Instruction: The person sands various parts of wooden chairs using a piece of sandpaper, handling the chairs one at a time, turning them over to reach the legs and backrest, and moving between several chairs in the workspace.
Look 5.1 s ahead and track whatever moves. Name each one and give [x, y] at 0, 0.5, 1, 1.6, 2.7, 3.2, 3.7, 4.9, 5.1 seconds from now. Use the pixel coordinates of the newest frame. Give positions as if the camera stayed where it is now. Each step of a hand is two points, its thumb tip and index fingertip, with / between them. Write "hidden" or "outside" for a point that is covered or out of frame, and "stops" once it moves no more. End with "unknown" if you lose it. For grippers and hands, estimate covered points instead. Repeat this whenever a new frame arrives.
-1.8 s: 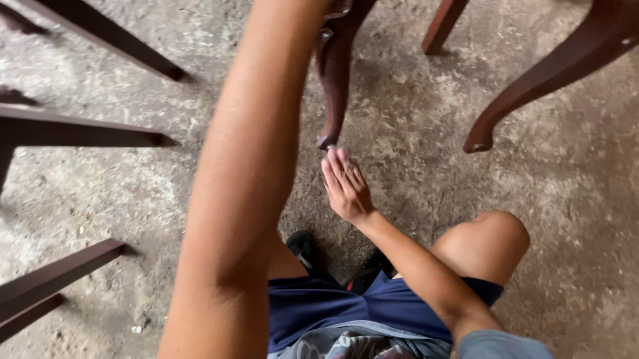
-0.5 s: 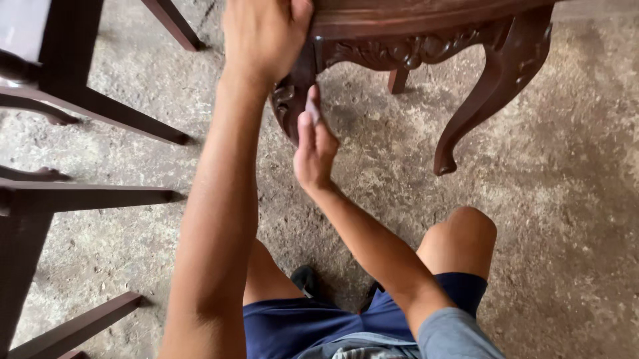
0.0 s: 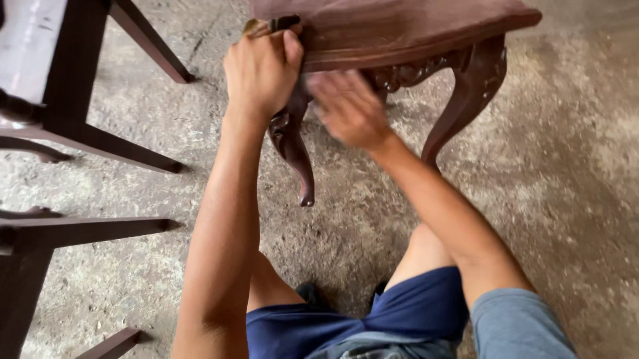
carved dark wooden chair: [384, 25] [375, 25] [374, 17] [361, 37] [369, 53] [368, 69] [372, 107] outside outside
folded pinkish sandpaper: [316, 88] [430, 74] [332, 51] [488, 115] [473, 168] [454, 105] [423, 177] hidden hidden
worn dark yellowish sanding pad: [270, 26] [271, 28] [282, 21] [276, 31] [274, 45] [289, 132] [305, 178] hidden hidden
left hand: [290, 31]/[292, 30] [286, 32]/[291, 34] [278, 19]/[277, 50] [281, 29]/[287, 40] [284, 42]/[280, 55] [307, 145]/[311, 130] [356, 222]/[326, 175] unknown
right hand: [313, 109]/[312, 86] [422, 90]/[420, 72] [320, 84]/[321, 60] [471, 120]/[495, 104] [465, 173]/[464, 160] [462, 117]/[466, 94] [424, 192]/[424, 171] unknown

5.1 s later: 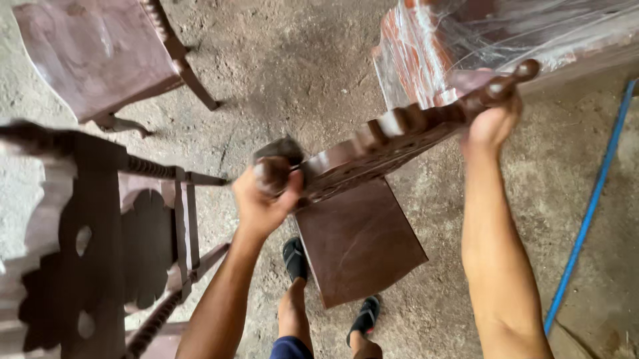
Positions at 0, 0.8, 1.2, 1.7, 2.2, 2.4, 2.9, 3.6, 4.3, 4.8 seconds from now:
carved dark wooden chair: [351, 204] [328, 180] [328, 191] [353, 196] [313, 201] [294, 209] [309, 197] [307, 200] [307, 200] [317, 227]
folded pinkish sandpaper: [469, 82] [311, 38] [311, 93] [364, 128] [251, 105] [256, 98] [411, 234] [412, 208] [393, 311] [364, 338]
worn dark yellowish sanding pad: [280, 152] [199, 238] [232, 310] [319, 357] [320, 343] [264, 349] [272, 342] outside outside outside
left hand: [294, 174]/[287, 171] [227, 248]/[213, 250] [258, 317]/[245, 320] [354, 357]/outside [359, 337]/[341, 341] [307, 341]/[293, 345] [317, 346]/[292, 341] outside outside outside
right hand: [498, 73]/[480, 74] [338, 26]/[323, 31] [346, 72]/[317, 90] [396, 108]/[362, 128] [276, 74]/[257, 95] [263, 111]/[244, 94] [415, 239]/[404, 221] [420, 208]/[401, 202] [400, 316]/[377, 296] [374, 344]/[347, 334]

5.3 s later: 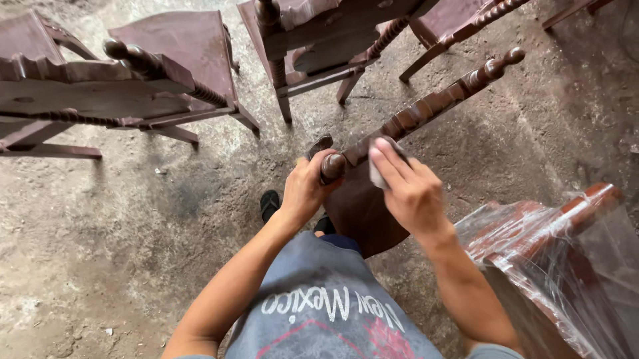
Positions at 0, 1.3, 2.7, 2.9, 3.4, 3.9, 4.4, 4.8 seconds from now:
carved dark wooden chair: [359, 184] [423, 143] [430, 156] [427, 162] [438, 164] [416, 177] [376, 178] [381, 155]
folded pinkish sandpaper: [381, 165] [387, 165] [469, 102] [528, 109] [487, 110] [471, 150] [411, 141] [353, 161]
worn dark yellowish sanding pad: [319, 148] [352, 103] [411, 88] [414, 90] [415, 85] [363, 119] [317, 150] [325, 147]
left hand: [340, 180]/[332, 151] [351, 119]/[367, 103] [425, 128]/[409, 105] [427, 131]/[410, 109] [427, 125]/[415, 101] [400, 126]/[380, 114] [321, 193]/[326, 153] [329, 190]/[334, 155]
right hand: [383, 171]/[375, 151] [384, 169]/[382, 149] [468, 106]/[460, 89] [541, 108]/[527, 99] [488, 113]/[484, 94] [477, 151]/[471, 131] [417, 147]/[413, 122] [363, 172]/[353, 151]

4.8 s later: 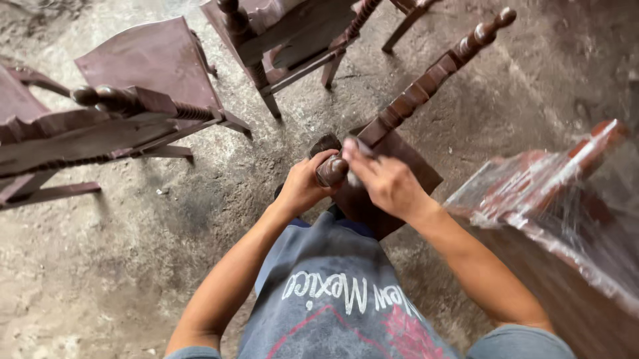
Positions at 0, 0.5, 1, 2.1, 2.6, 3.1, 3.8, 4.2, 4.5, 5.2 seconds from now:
carved dark wooden chair: [384, 148] [373, 149] [380, 147] [372, 157] [389, 140] [395, 133] [423, 132] [427, 132] [433, 125] [431, 114]
folded pinkish sandpaper: [357, 160] [386, 176] [352, 183] [380, 194] [359, 151] [362, 161] [473, 91] [446, 81] [445, 80] [518, 71]
worn dark yellowish sanding pad: [324, 146] [327, 142] [329, 141] [329, 143] [328, 140] [324, 142] [402, 24] [422, 52] stops
left hand: [337, 188]/[335, 152] [332, 188]/[336, 147] [332, 189]/[339, 146] [330, 191]/[338, 145] [332, 187]/[337, 145] [328, 187]/[331, 144] [402, 60]/[417, 39] [432, 66]/[427, 67] [435, 60]/[421, 76] [434, 62]/[422, 77]
right hand: [369, 168]/[356, 149] [377, 184]/[369, 167] [359, 186]/[357, 166] [371, 202]/[372, 179] [365, 164]/[357, 141] [377, 160]/[372, 139] [472, 101]/[476, 73] [455, 87]/[446, 65] [451, 75]/[446, 56] [496, 68]/[497, 47]

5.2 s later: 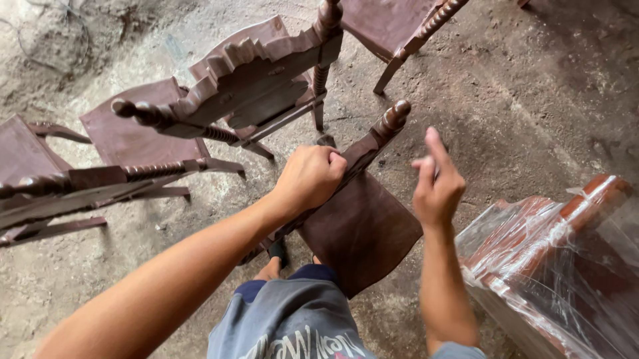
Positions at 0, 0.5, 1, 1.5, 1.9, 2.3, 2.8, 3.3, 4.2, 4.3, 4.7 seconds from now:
carved dark wooden chair: [341, 204] [329, 228] [323, 229] [312, 225] [308, 237] [306, 227] [300, 219] [298, 220] [293, 226] [293, 224] [295, 214]
folded pinkish sandpaper: [435, 160] [349, 173] [358, 175] [314, 212] [282, 210] [283, 240] [270, 268] [274, 293] [216, 291] [227, 304] [203, 279]
worn dark yellowish sanding pad: [326, 142] [322, 142] [283, 181] [284, 189] [288, 187] [282, 191] [236, 224] [245, 217] [249, 215] [250, 216] [256, 213]
left hand: [338, 156]/[335, 166] [337, 152]/[329, 163] [297, 214]/[299, 181] [286, 237]/[305, 196] [283, 237]/[306, 195] [278, 234]/[294, 200] [233, 258]/[253, 224] [249, 269]/[258, 222] [250, 261]/[258, 217] stops
right hand: [415, 155]/[412, 136] [359, 174]/[349, 151] [366, 186]/[355, 161] [316, 213]/[296, 189] [295, 213]/[274, 186] [296, 239]/[274, 218] [269, 271]/[265, 247] [265, 297]/[285, 269] [222, 293]/[207, 278] [232, 302]/[221, 289] [207, 296]/[198, 271]

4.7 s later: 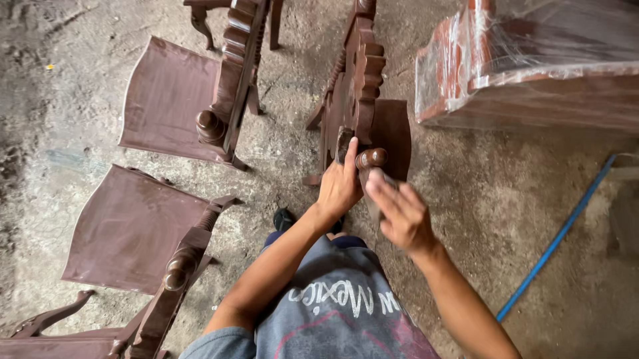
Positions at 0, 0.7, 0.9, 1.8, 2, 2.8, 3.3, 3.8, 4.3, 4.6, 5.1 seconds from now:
carved dark wooden chair: [367, 120] [369, 119] [373, 116] [379, 113] [374, 121] [380, 123] [388, 109] [398, 97] [403, 85] [377, 83] [357, 106]
folded pinkish sandpaper: [377, 189] [372, 148] [376, 148] [401, 165] [375, 176] [391, 186] [409, 166] [437, 176] [424, 164] [384, 114] [328, 124]
worn dark yellowish sanding pad: [343, 144] [343, 144] [346, 144] [354, 132] [348, 136] [341, 150] [346, 119] hidden hidden hidden [328, 67]
left hand: [370, 177]/[349, 138] [369, 174]/[350, 138] [369, 175]/[356, 141] [375, 169]/[373, 131] [372, 169]/[362, 130] [375, 186]/[350, 141] [375, 154]/[354, 110] [363, 91]/[355, 81] [365, 57]/[357, 55] [355, 62]/[339, 53] [351, 79]/[340, 70]
right hand: [386, 202]/[376, 181] [383, 148]/[358, 142] [389, 150]/[362, 152] [401, 183]/[388, 166] [386, 193]/[375, 175] [390, 187]/[392, 167] [410, 169]/[407, 151] [437, 179]/[433, 166] [425, 161]/[418, 154] [379, 116]/[381, 103] [325, 131]/[330, 118]

